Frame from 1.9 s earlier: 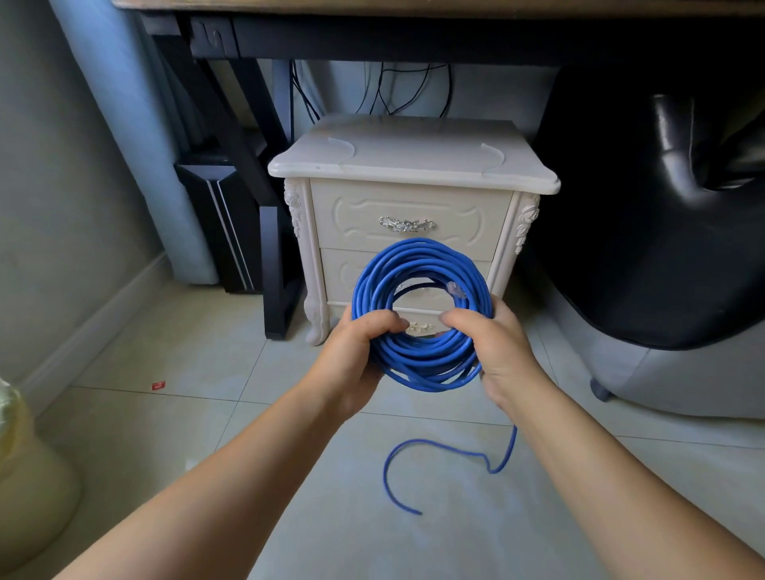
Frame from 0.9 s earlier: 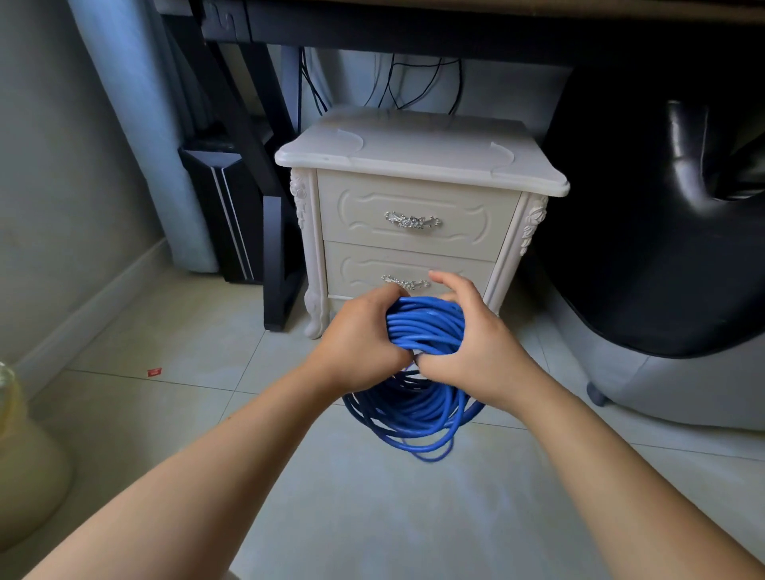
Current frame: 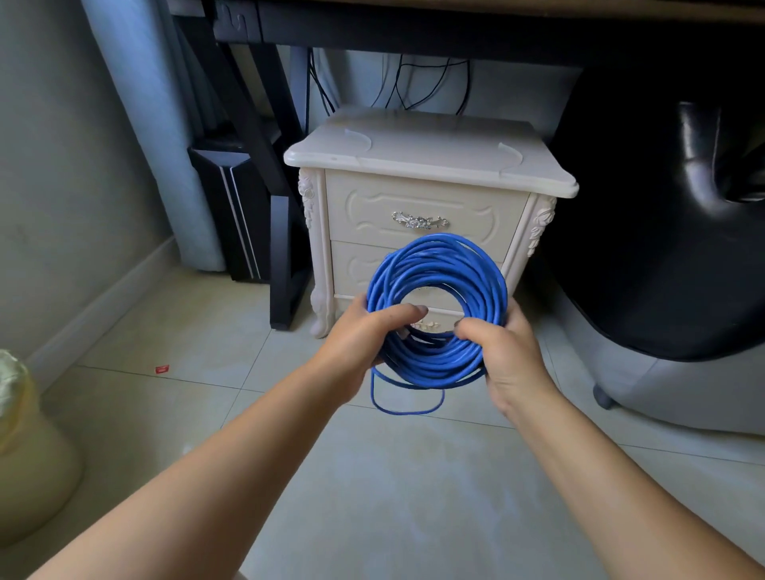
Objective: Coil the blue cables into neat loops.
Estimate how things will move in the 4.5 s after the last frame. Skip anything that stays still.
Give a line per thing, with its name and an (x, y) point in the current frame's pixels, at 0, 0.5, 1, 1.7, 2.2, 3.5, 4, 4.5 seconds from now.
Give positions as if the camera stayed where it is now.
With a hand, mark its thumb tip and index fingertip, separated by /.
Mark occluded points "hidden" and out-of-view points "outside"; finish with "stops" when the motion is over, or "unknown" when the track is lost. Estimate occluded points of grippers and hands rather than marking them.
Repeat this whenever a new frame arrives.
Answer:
blue network cable: (436, 311) (434, 366) (422, 322) (422, 308) (446, 340) (423, 306) (450, 310) (433, 353)
left hand: (426, 317)/(409, 308) (429, 355)/(440, 291) (393, 310)/(399, 267) (400, 313)/(391, 295) (441, 340)/(414, 263) (396, 315)/(385, 296) (441, 331)/(401, 269) (421, 347)/(424, 299)
right hand: (455, 331)/(464, 302) (443, 358)/(424, 293) (483, 272)/(444, 310) (428, 314)/(457, 278) (464, 335)/(470, 289) (426, 326)/(442, 305) (467, 328)/(479, 291) (441, 351)/(429, 294)

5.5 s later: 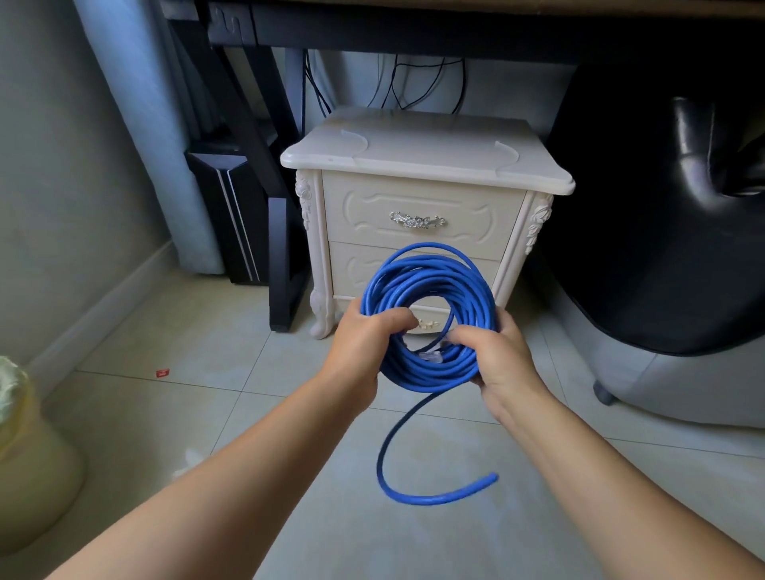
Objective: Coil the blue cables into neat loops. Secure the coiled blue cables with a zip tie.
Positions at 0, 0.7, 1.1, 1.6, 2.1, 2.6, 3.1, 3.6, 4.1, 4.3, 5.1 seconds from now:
blue network cable: (428, 319) (474, 295) (441, 310) (420, 316) (423, 327) (414, 314) (414, 270) (394, 269) (391, 269) (397, 267) (384, 283)
white zip tie: (515, 153) (515, 153) (515, 153) (515, 153) (515, 153) (515, 153) (515, 153) (477, 152) (482, 158) (480, 157) (429, 294)
left hand: (419, 322)/(409, 305) (474, 384)/(467, 326) (443, 296)/(422, 293) (399, 321)/(392, 299) (415, 321)/(404, 297) (403, 308)/(399, 290) (393, 272)/(386, 261) (375, 272)/(364, 263) (371, 272)/(360, 262) (379, 269)/(369, 260) (366, 279)/(355, 275)
right hand: (445, 337)/(458, 306) (479, 328)/(480, 316) (458, 338)/(472, 311) (443, 331)/(458, 290) (420, 318)/(436, 239) (415, 298)/(410, 251) (505, 196)/(493, 156) (503, 162)/(496, 157) (520, 184)/(503, 165) (515, 180)/(506, 178) (453, 280)/(449, 270)

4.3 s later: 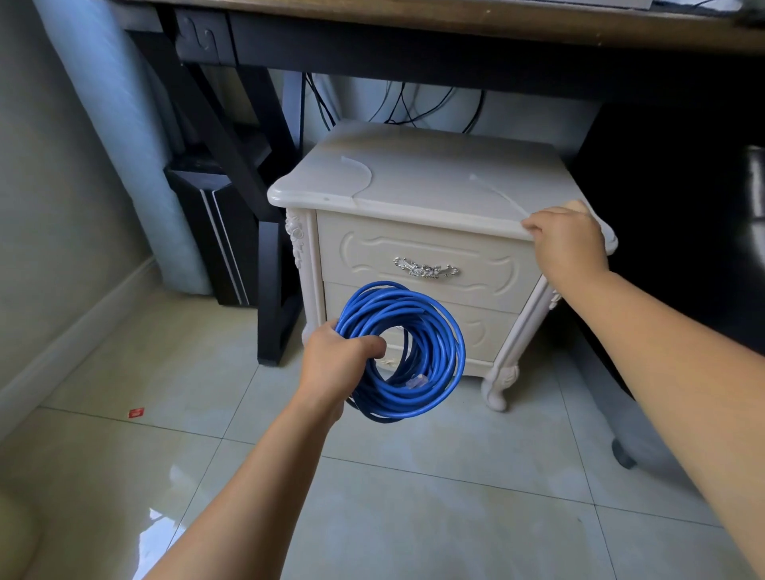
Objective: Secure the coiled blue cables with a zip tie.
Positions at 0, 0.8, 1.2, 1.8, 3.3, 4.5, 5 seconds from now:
blue network cable: (400, 350) (383, 372) (409, 425) (438, 458) (439, 370) (439, 382) (435, 383)
white zip tie: (502, 196) (441, 407) (424, 411) (457, 451) (438, 323) (441, 329) (425, 321)
left hand: (378, 350)/(366, 341) (362, 369)/(348, 360) (396, 422)/(385, 408) (428, 467)/(364, 359) (442, 364)/(435, 292) (441, 363)/(441, 301) (433, 355)/(427, 302)
right hand: (546, 234)/(534, 228) (474, 406)/(472, 410) (452, 420)/(440, 421) (465, 481)/(472, 483) (437, 334)/(431, 332) (443, 312)/(425, 307) (442, 309)/(431, 292)

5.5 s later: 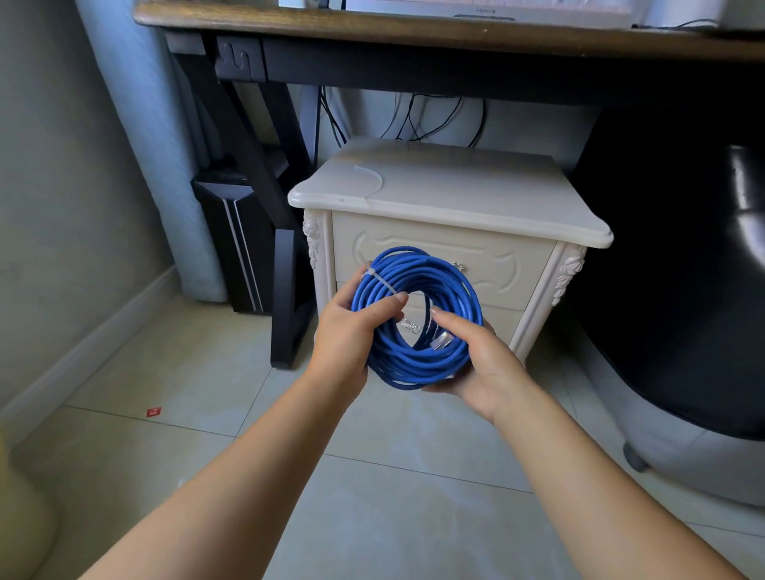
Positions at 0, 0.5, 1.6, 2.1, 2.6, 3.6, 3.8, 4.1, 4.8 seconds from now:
blue network cable: (416, 318) (426, 341) (395, 338) (334, 303) (340, 294) (396, 327) (409, 335) (422, 335) (419, 345)
white zip tie: (380, 279) (388, 368) (421, 379) (367, 326) (371, 311) (440, 349) (440, 354) (441, 362) (444, 383)
white zip tie: (380, 178) (380, 178) (380, 178) (380, 178) (376, 178) (429, 275) (410, 318) (414, 318) (436, 311)
left hand: (405, 300)/(392, 271) (396, 306)/(379, 251) (391, 334)/(390, 304) (318, 303)/(312, 291) (324, 289)/(319, 280) (385, 318)/(380, 311) (402, 328)/(406, 326) (415, 336)/(427, 322) (417, 349)/(403, 275)
right hand: (424, 314)/(439, 307) (455, 336)/(453, 295) (427, 331)/(400, 272) (392, 192)/(380, 187) (373, 202)/(370, 194) (438, 283)/(421, 291) (433, 301)/(417, 310) (437, 307)/(420, 315) (437, 304)/(433, 300)

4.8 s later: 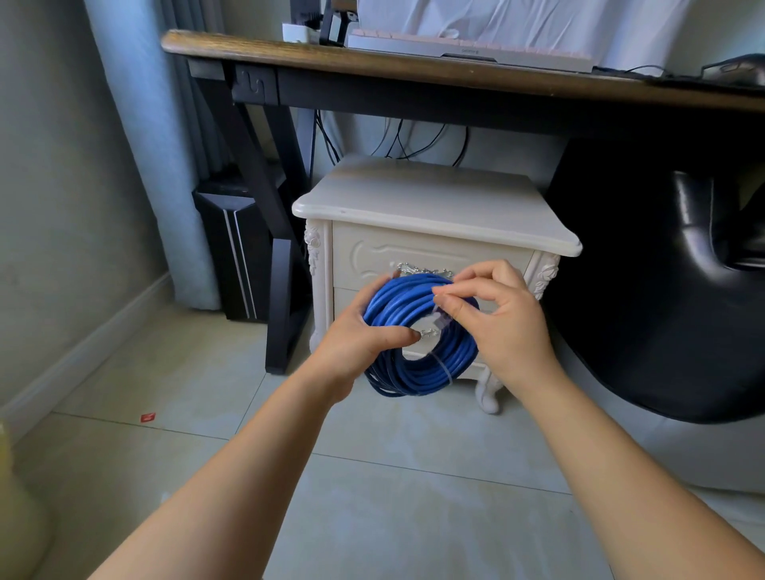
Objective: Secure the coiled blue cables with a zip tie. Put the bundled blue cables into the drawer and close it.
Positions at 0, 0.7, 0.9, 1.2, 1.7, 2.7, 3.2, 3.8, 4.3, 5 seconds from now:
blue network cable: (420, 335) (435, 348) (436, 350) (435, 351) (431, 350) (422, 349) (422, 351) (414, 350) (380, 316) (387, 301)
white zip tie: (442, 367) (443, 391) (442, 389) (438, 390) (432, 387) (424, 389) (429, 390) (429, 393) (413, 339) (428, 324)
white zip tie: (435, 305) (450, 317) (453, 321) (452, 322) (448, 321) (435, 309) (437, 308) (424, 298) (353, 269) (350, 257)
white drawer with silver handle: (424, 264) (424, 264) (424, 264) (424, 264) (424, 264) (424, 264) (424, 264) (424, 264) (424, 264) (437, 323)
left hand: (418, 338)/(405, 275) (436, 360)/(438, 284) (438, 365)/(444, 289) (435, 365)/(445, 292) (430, 363)/(440, 291) (443, 335)/(434, 290) (445, 330)/(438, 289) (432, 315)/(422, 288) (363, 272)/(354, 264) (355, 250)/(358, 250)
right hand: (436, 298)/(434, 294) (439, 310)/(443, 310) (440, 315)/(446, 314) (439, 314)/(445, 313) (435, 311)/(440, 313) (435, 287)/(426, 280) (440, 280)/(432, 281) (437, 273)/(428, 271) (432, 289)/(430, 263) (440, 274)/(423, 288)

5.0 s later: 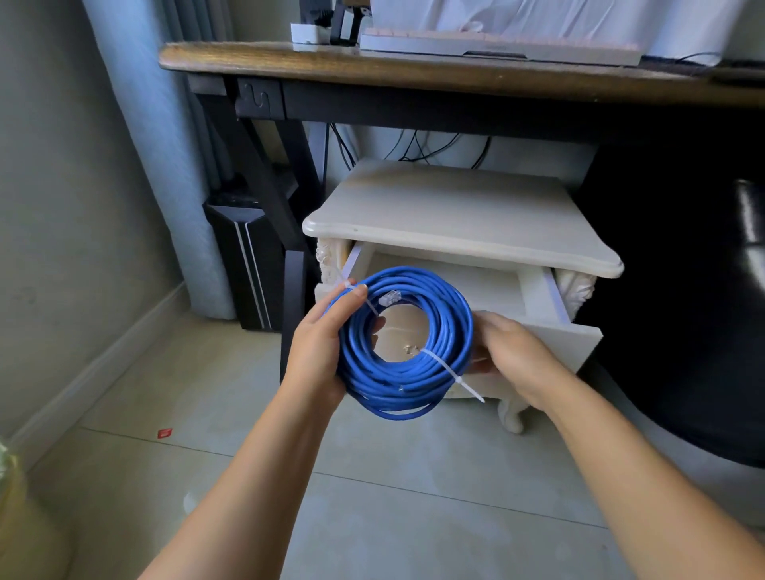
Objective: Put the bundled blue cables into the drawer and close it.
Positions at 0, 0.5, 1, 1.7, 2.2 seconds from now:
blue network cable: (404, 342) (455, 274) (449, 302) (461, 267) hidden
white zip tie: (451, 372) (509, 285) (476, 316) hidden hidden
white zip tie: (362, 295) (404, 292) (430, 291) hidden hidden
white drawer with silver handle: (460, 365) (441, 365) (441, 365) (446, 317) (449, 289)
left hand: (368, 288)/(372, 284) (378, 288)/(395, 304) (393, 318)/(400, 324) (415, 327)/(410, 284) (426, 322)/(428, 271)
right hand: (464, 310)/(445, 323) (479, 261)/(477, 263) (464, 278)/(467, 287) (465, 334)/(475, 318) (457, 314)/(473, 281)

